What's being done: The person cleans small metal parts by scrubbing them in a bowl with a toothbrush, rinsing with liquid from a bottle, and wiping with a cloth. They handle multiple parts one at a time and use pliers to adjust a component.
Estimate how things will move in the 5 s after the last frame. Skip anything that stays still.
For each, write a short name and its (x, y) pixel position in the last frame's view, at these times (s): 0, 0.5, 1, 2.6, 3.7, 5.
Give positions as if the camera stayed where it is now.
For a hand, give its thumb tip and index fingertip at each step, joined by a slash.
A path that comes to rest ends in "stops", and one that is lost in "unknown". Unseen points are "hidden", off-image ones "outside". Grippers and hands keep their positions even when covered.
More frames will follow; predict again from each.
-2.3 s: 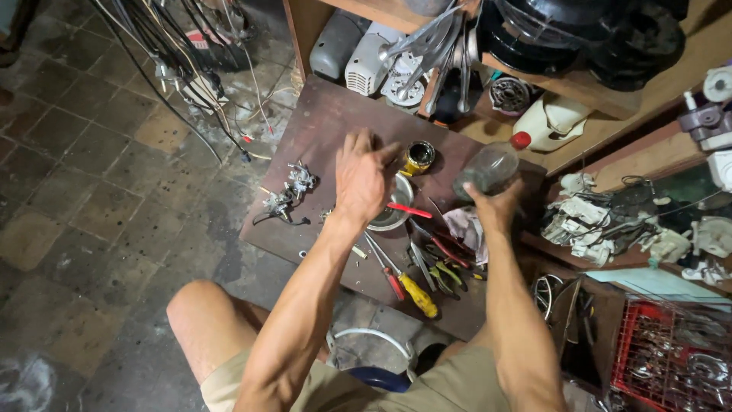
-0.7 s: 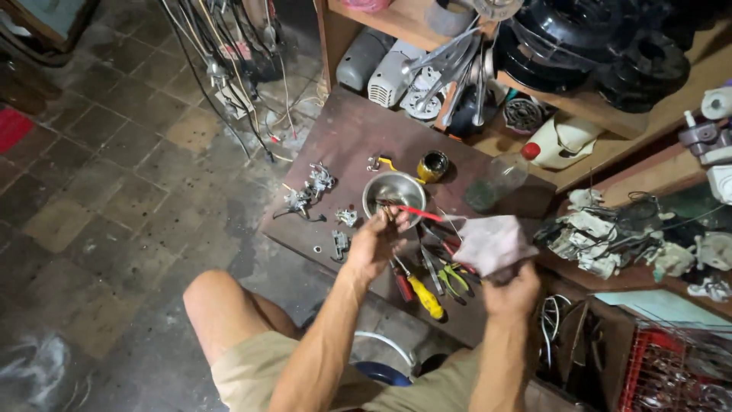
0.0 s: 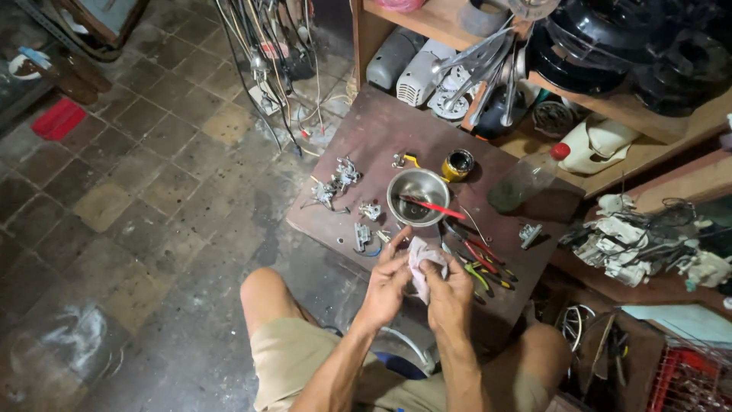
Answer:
pale pink cloth: (426, 264) (420, 266) (402, 270) (410, 290) (431, 273) (435, 270)
small brass valve core: hidden hidden hidden (391, 279) hidden (402, 310)
left hand: (415, 264)/(424, 246) (421, 287)/(415, 273) (394, 272)/(395, 286) (396, 283)/(387, 277) (377, 318)/(412, 310) (380, 308)/(400, 293)
right hand: (421, 260)/(428, 250) (423, 255)/(421, 255) (398, 265)/(390, 256) (413, 275)/(412, 273) (448, 260)/(450, 254) (438, 290)/(441, 282)

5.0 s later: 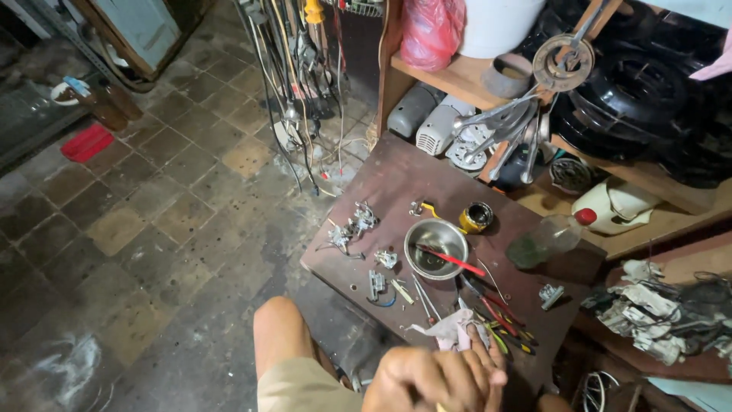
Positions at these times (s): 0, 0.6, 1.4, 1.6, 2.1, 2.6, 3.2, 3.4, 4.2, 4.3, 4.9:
pale pink cloth: (454, 331) (457, 342) (460, 364) (460, 374) (461, 357) (453, 365) (442, 364) (444, 367) (495, 311) stops
small brass valve core: (441, 406) (444, 374) (447, 345) (446, 350) (435, 328) (448, 345) (437, 339) (434, 337) (374, 308) (375, 306) (419, 231)
left hand: (417, 400)/(440, 386) (428, 394)/(464, 403) (450, 353)/(427, 290) (453, 355)/(435, 302) (435, 335)/(437, 317) (446, 352)/(452, 337) (434, 341)/(435, 332) (431, 341)/(432, 332) (368, 311)/(368, 306) (369, 309)/(369, 304) (416, 236)/(413, 231)
right hand: (458, 356)/(461, 346) (473, 325)/(478, 323) (464, 363)/(452, 339) (463, 360)/(451, 349) (474, 343)/(457, 336) (449, 355)/(454, 352) (445, 343)/(442, 339) (458, 338)/(444, 339) (515, 289)/(523, 278) (503, 270)/(512, 255) (494, 217)/(496, 214)

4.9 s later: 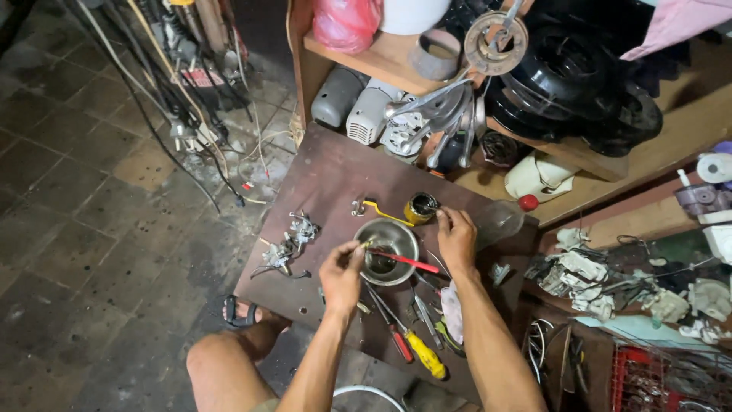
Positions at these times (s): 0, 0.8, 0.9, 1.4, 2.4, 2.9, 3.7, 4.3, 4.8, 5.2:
small brass valve core: (366, 244) (382, 215) (385, 215) (390, 221) (395, 229) (381, 230) (340, 321) outside outside outside
thin wooden stick: (435, 207) (440, 208) (441, 209) (448, 213) (440, 230) (450, 215) (441, 236) stops
left hand: (364, 250)/(359, 244) (386, 218)/(380, 215) (388, 219)/(384, 215) (389, 224)/(386, 225) (391, 221)/(392, 226) (377, 230)/(378, 236) (325, 321)/(328, 322) outside outside outside
right hand: (440, 213)/(441, 209) (445, 215)/(447, 213) (446, 215)/(448, 213) (451, 222)/(453, 220) (456, 238)/(456, 236) (459, 222)/(460, 219) (446, 345)/(446, 343) (408, 382)/(402, 377) (420, 388)/(409, 376) (419, 384)/(414, 371)

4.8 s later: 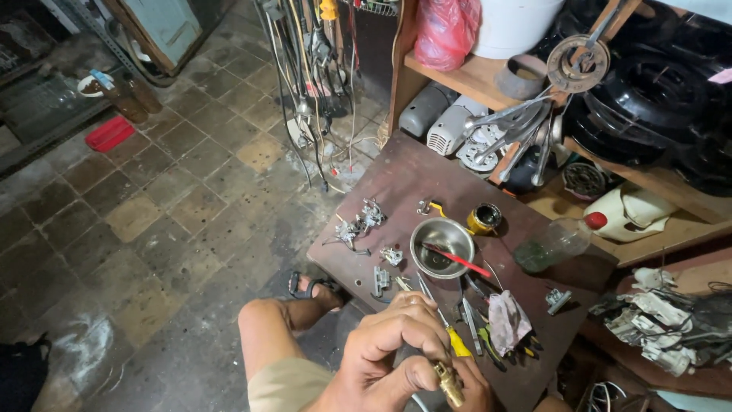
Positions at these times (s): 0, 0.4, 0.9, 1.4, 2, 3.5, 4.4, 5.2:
small brass valve core: (450, 386) (455, 373) (459, 367) (455, 359) (458, 352) hidden (351, 251) (349, 253)
left hand: (434, 375)/(436, 358) (440, 362)/(438, 350) (444, 355)/(440, 350) (440, 337)/(433, 343) (446, 329)/(436, 339) (341, 258)/(345, 251) (350, 259)/(350, 248) (400, 263)/(390, 247)
right hand: (451, 377)/(443, 362) (452, 374)/(449, 360) (449, 368)/(448, 360) (452, 367)/(451, 363) (449, 363)/(451, 358) (456, 393)/(453, 380) stops

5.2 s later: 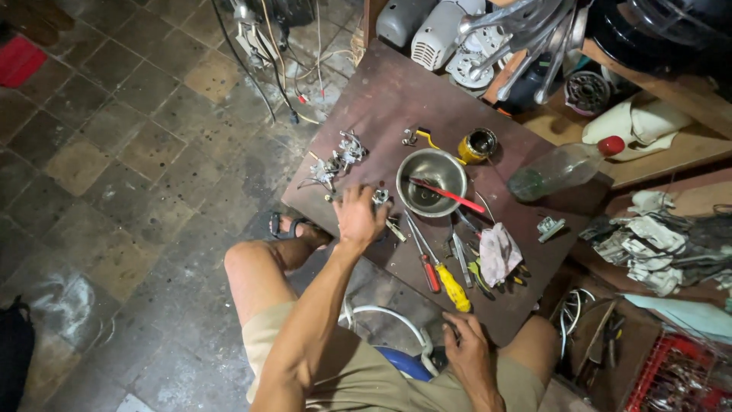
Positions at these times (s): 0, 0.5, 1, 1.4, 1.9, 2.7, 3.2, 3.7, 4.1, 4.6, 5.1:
grey metal valve body with blue wire: (368, 221) (369, 218) (376, 228) (379, 244) (369, 243) (363, 253) (366, 257) (378, 263) (387, 267) (385, 267) (375, 266)
slim steel file: (462, 259) (462, 259) (462, 259) (462, 259) (460, 254) (457, 247) (458, 243) (457, 250) (429, 275) (422, 279) (424, 282)
left hand: (385, 205)/(373, 187) (372, 228)/(364, 225) (366, 240)/(369, 239) (375, 252)/(374, 242) (356, 242)/(362, 228) (370, 259)/(367, 238) (372, 266)/(368, 238) (377, 265)/(381, 240) (391, 273)/(390, 244) (391, 279)/(389, 250) (377, 277)/(379, 243)
right hand: (447, 329)/(443, 315) (445, 326)/(440, 315) (444, 324)/(439, 314) (439, 323)/(434, 314) (451, 215)/(452, 208) (455, 262)/(466, 260) (461, 262)/(468, 261) (474, 276)/(468, 256) (452, 292)/(440, 283) (444, 292)/(431, 285) (454, 299)/(436, 283)

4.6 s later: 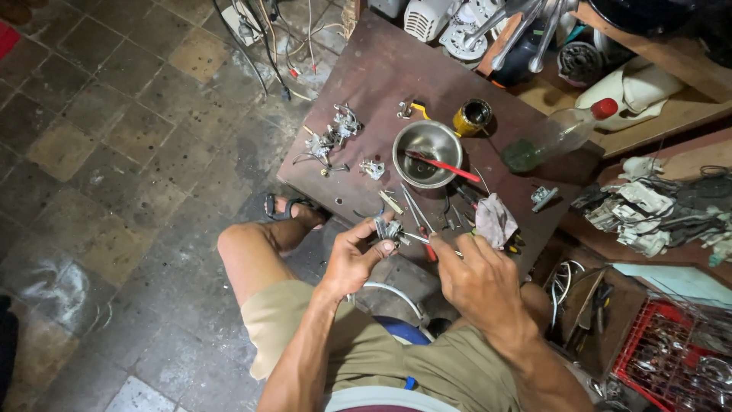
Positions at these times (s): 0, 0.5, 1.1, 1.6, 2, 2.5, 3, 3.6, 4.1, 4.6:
grey metal valve body with blue wire: (389, 230) (379, 228) (384, 231) (381, 226) (388, 232) (387, 236) (387, 233) (385, 236) (384, 233) (374, 226)
slim steel file: (426, 241) (428, 242) (423, 243) (435, 254) (431, 240) (428, 246) (435, 243) (421, 242) (440, 239) (451, 224)
left hand: (394, 244)/(391, 216) (382, 241)/(381, 209) (388, 244)/(384, 213) (383, 240)/(382, 207) (395, 247)/(389, 215) (396, 250)/(390, 220) (391, 249)/(387, 217) (391, 253)/(388, 220) (388, 257)/(379, 223) (367, 224)/(372, 213)
right hand: (448, 252)/(435, 246) (458, 257)/(441, 242) (448, 258)/(434, 240) (463, 266)/(448, 248) (456, 258)/(442, 240) (451, 262)/(441, 243) (459, 259)/(447, 242) (443, 260)/(432, 242) (457, 256)/(446, 241) (459, 243)/(458, 229)

